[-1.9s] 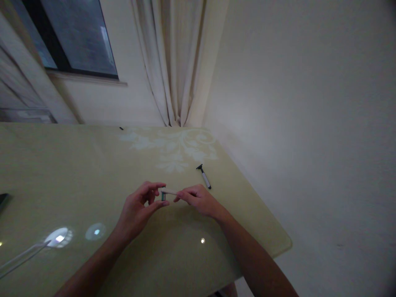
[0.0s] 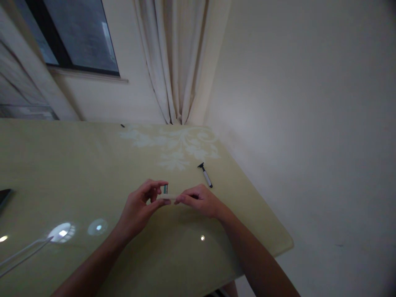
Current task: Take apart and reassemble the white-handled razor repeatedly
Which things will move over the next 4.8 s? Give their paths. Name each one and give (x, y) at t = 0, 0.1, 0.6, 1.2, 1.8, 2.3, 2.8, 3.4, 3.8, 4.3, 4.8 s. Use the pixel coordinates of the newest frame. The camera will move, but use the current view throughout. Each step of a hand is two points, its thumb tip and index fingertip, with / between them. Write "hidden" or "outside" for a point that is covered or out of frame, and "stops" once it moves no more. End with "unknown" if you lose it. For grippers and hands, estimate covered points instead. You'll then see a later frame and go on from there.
white toothbrush: (178, 199) (177, 199) (184, 192) (222, 163) (221, 174) stops
green razor cartridge: (165, 191) (165, 191) (166, 194) (188, 181) (190, 174) (187, 176) (187, 176) (186, 177) (188, 178) (190, 178) (192, 179)
left hand: (169, 198)/(167, 184) (168, 198)/(166, 184) (169, 199)/(167, 185) (189, 184)/(184, 175) (188, 176)/(186, 171) (186, 178)/(184, 172) (187, 177)/(184, 170) (180, 180)/(182, 172) (185, 182)/(185, 177) (195, 180)/(192, 174) (193, 180)/(192, 175)
right hand: (179, 196)/(177, 202) (178, 197)/(176, 203) (179, 192)/(177, 199) (214, 162)/(210, 163) (217, 171)/(215, 173) (214, 170)/(214, 172) (208, 165)/(206, 170) (192, 181)/(185, 172) (197, 176)/(196, 167) (209, 168)/(210, 166) (204, 172)/(207, 169)

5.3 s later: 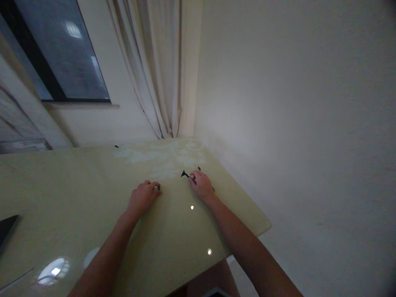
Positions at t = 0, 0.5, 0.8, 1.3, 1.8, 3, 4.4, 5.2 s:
white-handled razor: (191, 179) (156, 186) (148, 190) (148, 190) (147, 190) (172, 197) stops
white toothbrush: (207, 178) (207, 178) (207, 178) (189, 179) (160, 189) (155, 185) stops
green razor cartridge: (158, 188) (132, 190) (131, 188) (129, 189) stops
green razor cartridge: (183, 173) (151, 178) (145, 179) (145, 179) (144, 179) (161, 192) stops
left hand: (158, 190)/(159, 187) (134, 190)/(134, 187) (133, 190)/(133, 187) (140, 185)/(138, 193) (149, 190)/(145, 200) (164, 198)/(164, 187) stops
right hand: (191, 179)/(190, 176) (154, 186)/(156, 182) (157, 181)/(161, 177) (194, 182)/(191, 178) (164, 185)/(166, 180) (168, 191)/(166, 204) stops

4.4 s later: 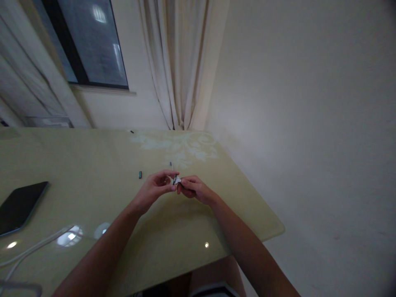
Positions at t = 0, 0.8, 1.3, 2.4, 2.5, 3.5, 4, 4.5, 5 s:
white-handled razor: (185, 186) (186, 186) (189, 185) (206, 169) (205, 170) (191, 175) (193, 176) (188, 183) (187, 177)
green razor cartridge: (140, 175) (140, 175) (140, 175) (140, 175) (140, 175) (181, 180) (183, 178) (181, 183) (175, 174)
green razor cartridge: (174, 180) (175, 180) (171, 176) hidden hidden (202, 171) stops
right hand: (182, 180)/(179, 192) (182, 180)/(178, 193) (187, 174)/(181, 189) (209, 155)/(201, 167) (207, 157)/(200, 168) (182, 180)/(183, 181) (183, 181)/(184, 180) (183, 187)/(180, 182) (184, 180)/(181, 177)

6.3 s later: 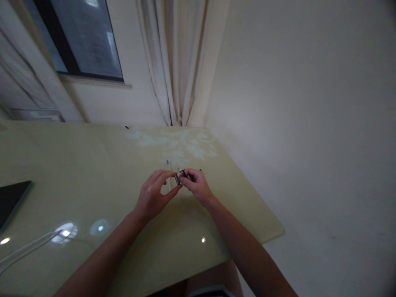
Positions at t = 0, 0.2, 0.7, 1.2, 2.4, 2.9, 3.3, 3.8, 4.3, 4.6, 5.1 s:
white-handled razor: (187, 175) (187, 174) (187, 174) (184, 179) (185, 180) (186, 180) (205, 163) (212, 170) (213, 172) (213, 173) (214, 176)
white toothbrush: (170, 177) (170, 177) (170, 177) (170, 177) (170, 177) (170, 177) (170, 177) (169, 179) (228, 157) (228, 161) (190, 171)
green razor cartridge: (177, 179) (178, 178) (171, 172) (171, 175) (173, 177) (173, 176) (196, 155) (208, 164) stops
green razor cartridge: (200, 170) (200, 170) (200, 170) (200, 170) (200, 170) (200, 170) (200, 170) (200, 170) (200, 170) (198, 173) (174, 183)
left hand: (179, 184)/(178, 174) (180, 185)/(178, 173) (174, 178)/(173, 168) (172, 181)/(174, 169) (176, 184)/(173, 171) (174, 182)/(172, 171) (170, 175)/(166, 174) (164, 184)/(158, 192) (199, 171)/(198, 171) (197, 177)/(196, 172) (176, 190)/(172, 181)
right hand: (178, 178)/(181, 180) (179, 177)/(181, 180) (185, 171)/(178, 178) (179, 178)/(176, 183) (177, 180)/(177, 188) (176, 178)/(177, 187) (198, 159)/(198, 162) (209, 166)/(211, 170) (208, 154)/(204, 164) (212, 152)/(202, 162) (176, 177)/(175, 180)

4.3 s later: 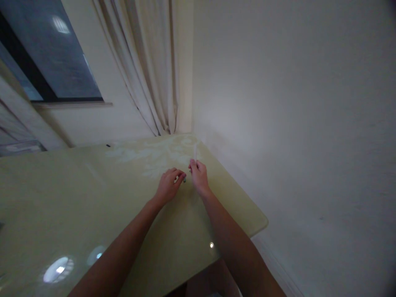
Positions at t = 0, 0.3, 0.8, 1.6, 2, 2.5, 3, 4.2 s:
white toothbrush: (194, 160) (195, 165) (162, 184) (170, 185) (163, 187) (168, 185) (160, 191) (160, 190)
green razor cartridge: (184, 179) (184, 179) (157, 194) (158, 185) (156, 189) (156, 193) stops
left hand: (185, 177)/(185, 177) (185, 183)/(184, 178) (161, 200)/(157, 192) (148, 187)/(146, 183) (159, 192)/(158, 188) (161, 196)/(156, 189) (160, 198)/(155, 189) (161, 200)/(157, 188)
right hand: (189, 158)/(188, 169) (194, 156)/(187, 167) (158, 187)/(159, 190) (168, 178)/(174, 181) (167, 180)/(170, 184) (167, 187)/(175, 183) (157, 194)/(156, 199) (159, 195)/(159, 198)

